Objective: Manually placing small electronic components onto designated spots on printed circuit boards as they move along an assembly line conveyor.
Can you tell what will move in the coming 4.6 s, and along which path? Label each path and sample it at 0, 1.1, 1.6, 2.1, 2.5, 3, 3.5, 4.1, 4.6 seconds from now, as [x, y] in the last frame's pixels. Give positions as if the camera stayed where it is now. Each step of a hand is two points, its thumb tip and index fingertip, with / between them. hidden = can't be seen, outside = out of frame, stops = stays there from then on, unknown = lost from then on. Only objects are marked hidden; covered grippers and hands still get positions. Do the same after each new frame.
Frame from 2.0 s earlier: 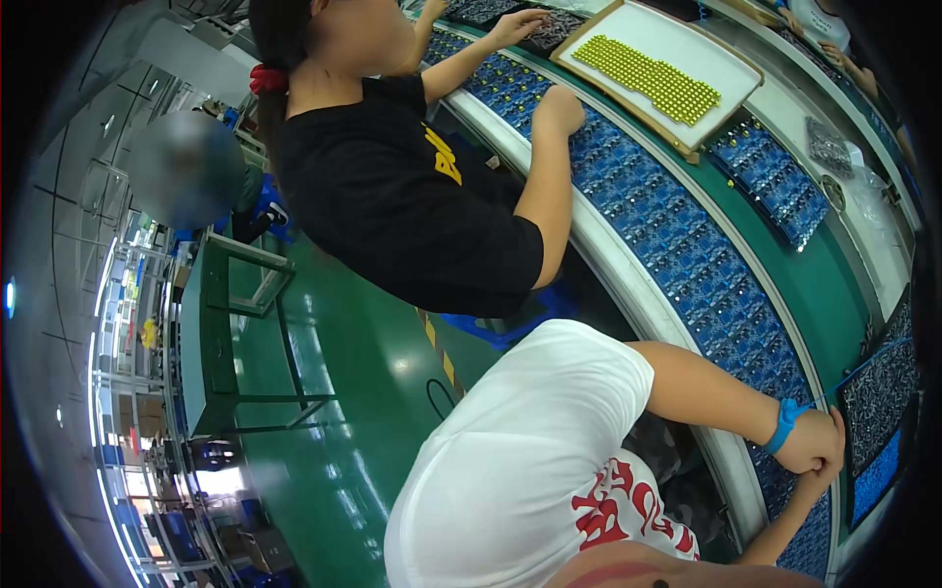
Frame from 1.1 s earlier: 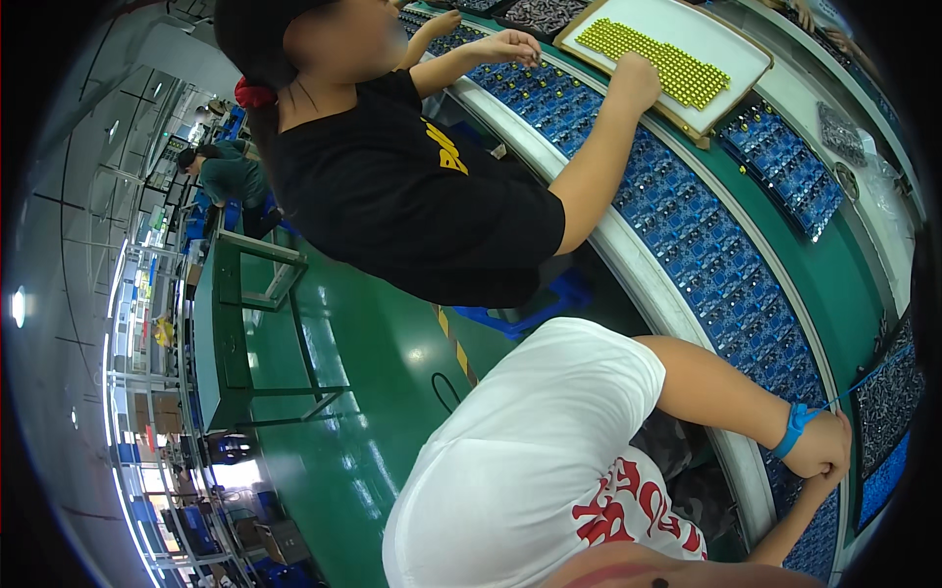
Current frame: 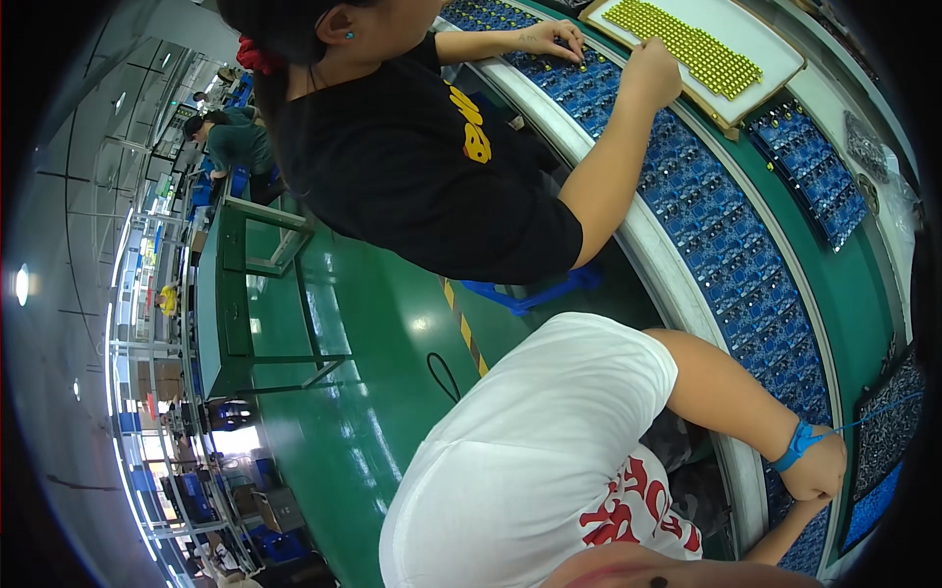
left hand: [815, 492]/[816, 492] [811, 500]/[812, 497] [797, 512]/[802, 515] [781, 523]/[796, 523] [768, 537]/[778, 531] [775, 537]/[781, 533] [811, 490]/[819, 491] [785, 506]/[792, 507] [744, 503]/[753, 505]
right hand: [810, 473]/[817, 458] [810, 479]/[812, 466] [808, 486]/[810, 472] [799, 493]/[801, 480] [789, 502]/[786, 489] [784, 492]/[776, 481] [784, 503]/[785, 505] outside/[811, 583] [767, 572]/[770, 567]

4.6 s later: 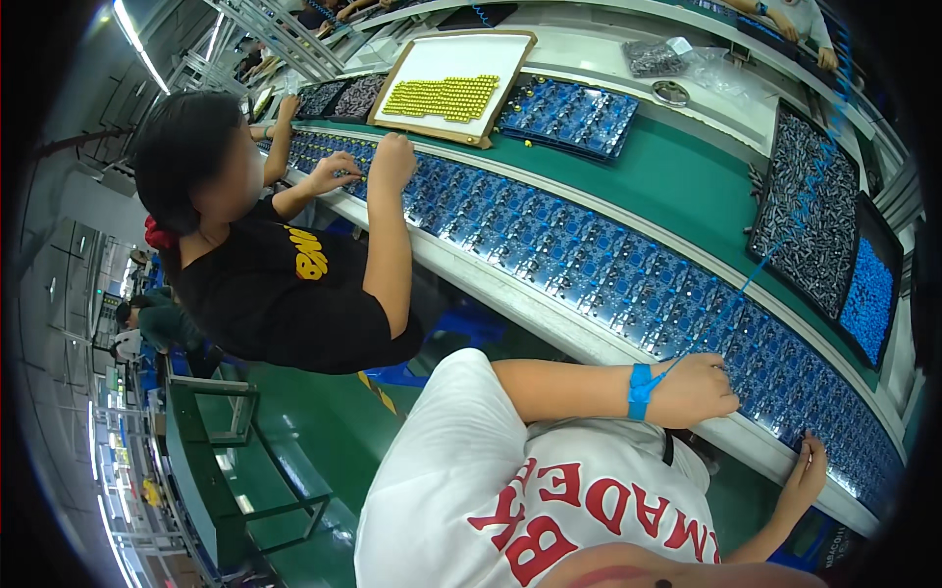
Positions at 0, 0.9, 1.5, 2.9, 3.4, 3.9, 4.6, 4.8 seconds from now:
left hand: [704, 412]/[715, 407] [685, 414]/[703, 415] [678, 344]/[691, 341] [698, 336]/[725, 349] [707, 356]/[728, 365] [705, 360]/[726, 367] [699, 339]/[747, 354] [695, 338]/[742, 349]
right hand: [807, 448]/[808, 442] [816, 432]/[820, 420] [735, 373]/[734, 360] [704, 443]/[712, 433] [716, 451]/[718, 445] [713, 455]/[716, 449] [705, 459]/[714, 443] [705, 459]/[717, 440]

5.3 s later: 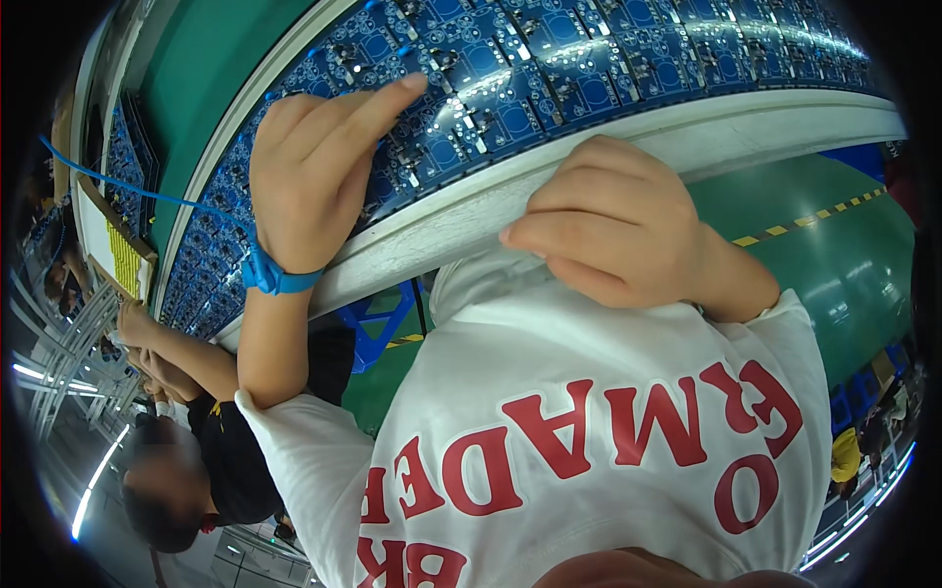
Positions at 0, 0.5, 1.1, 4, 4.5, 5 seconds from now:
left hand: [361, 131]/[420, 73] outside outside [376, 181]/[412, 159] [385, 180]/[408, 161] [285, 6]/outside
right hand: [549, 244]/[513, 230] [490, 89]/[458, 84] [464, 79]/[451, 74] unknown

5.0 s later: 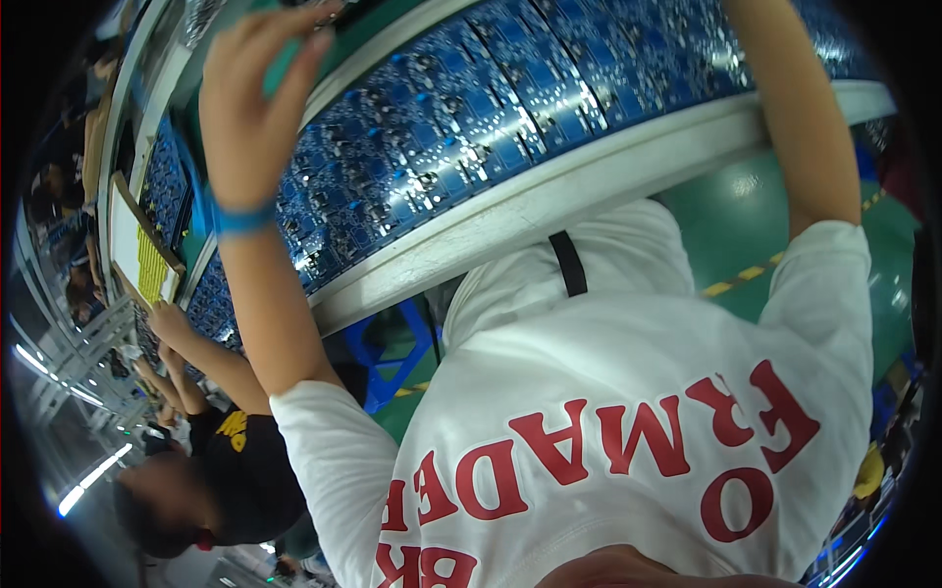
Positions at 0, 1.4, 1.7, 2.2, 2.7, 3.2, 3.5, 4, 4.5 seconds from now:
small black capacitor: [333, 21] [399, 95] [421, 87] [449, 86] hidden hidden hidden hidden hidden
small black capacitor: hidden hidden hidden hidden hidden outside [392, 86] [418, 111] [452, 123]
left hand: [334, 54]/[343, 25] [390, 97]/[393, 84] [396, 92]/[416, 76] [409, 87]/[444, 73] outside outside [380, 99]/[388, 77] [401, 118]/[409, 97] [430, 128]/[445, 115]

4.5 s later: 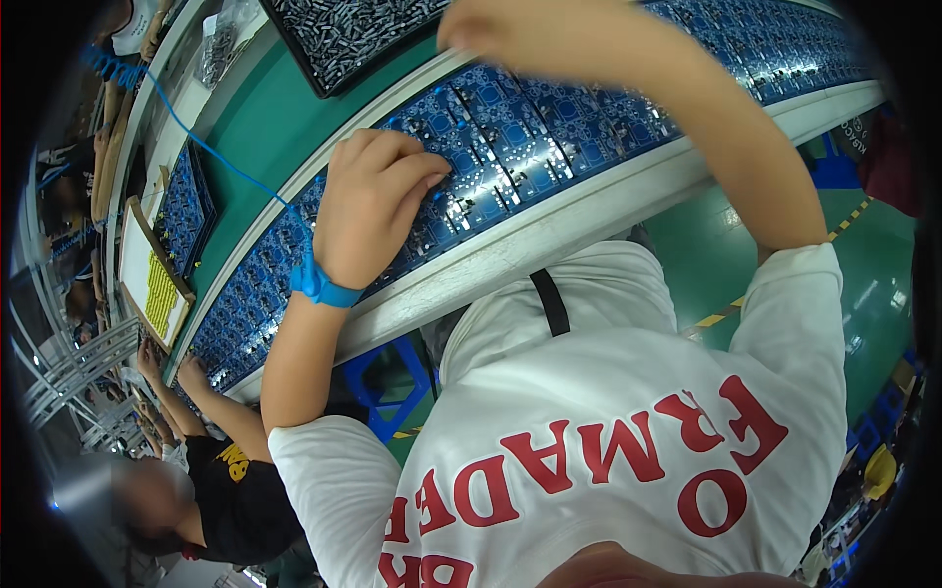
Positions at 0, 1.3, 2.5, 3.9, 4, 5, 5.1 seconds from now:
small black capacitor: hidden hidden hidden hidden [383, 152] [442, 227] [443, 231]
left hand: [426, 179]/[439, 167] [438, 170]/[449, 163] [438, 186]/[448, 169] [361, 74]/[362, 60] [376, 155]/[383, 141] [418, 235]/[430, 217] [421, 238]/[436, 221]
right hand: [484, 62]/[482, 53] outside [536, 119]/[525, 113] [499, 166]/[491, 160] [496, 166]/[488, 160] outside outside

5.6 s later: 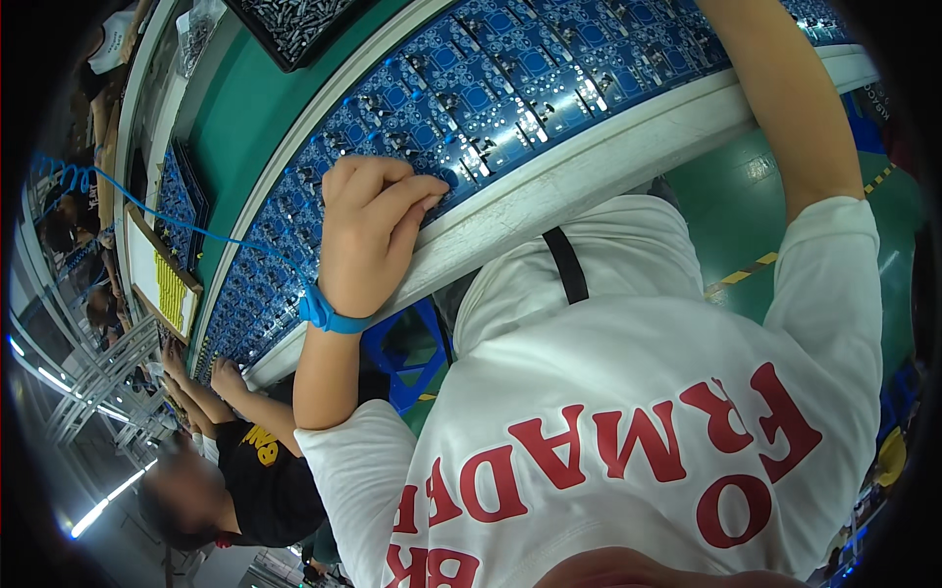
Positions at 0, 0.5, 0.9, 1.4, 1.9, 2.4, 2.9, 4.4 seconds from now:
small black capacitor: hidden hidden hidden hidden hidden [381, 97] [416, 87] hidden
left hand: [422, 203]/[436, 186] [425, 205]/[445, 185] [295, 21]/outside outside [325, 10]/outside [371, 104]/[379, 88] [401, 92]/[409, 73] outside
right hand: outside outside outside [453, 4]/[445, 0] [452, 15]/[446, 17] unknown

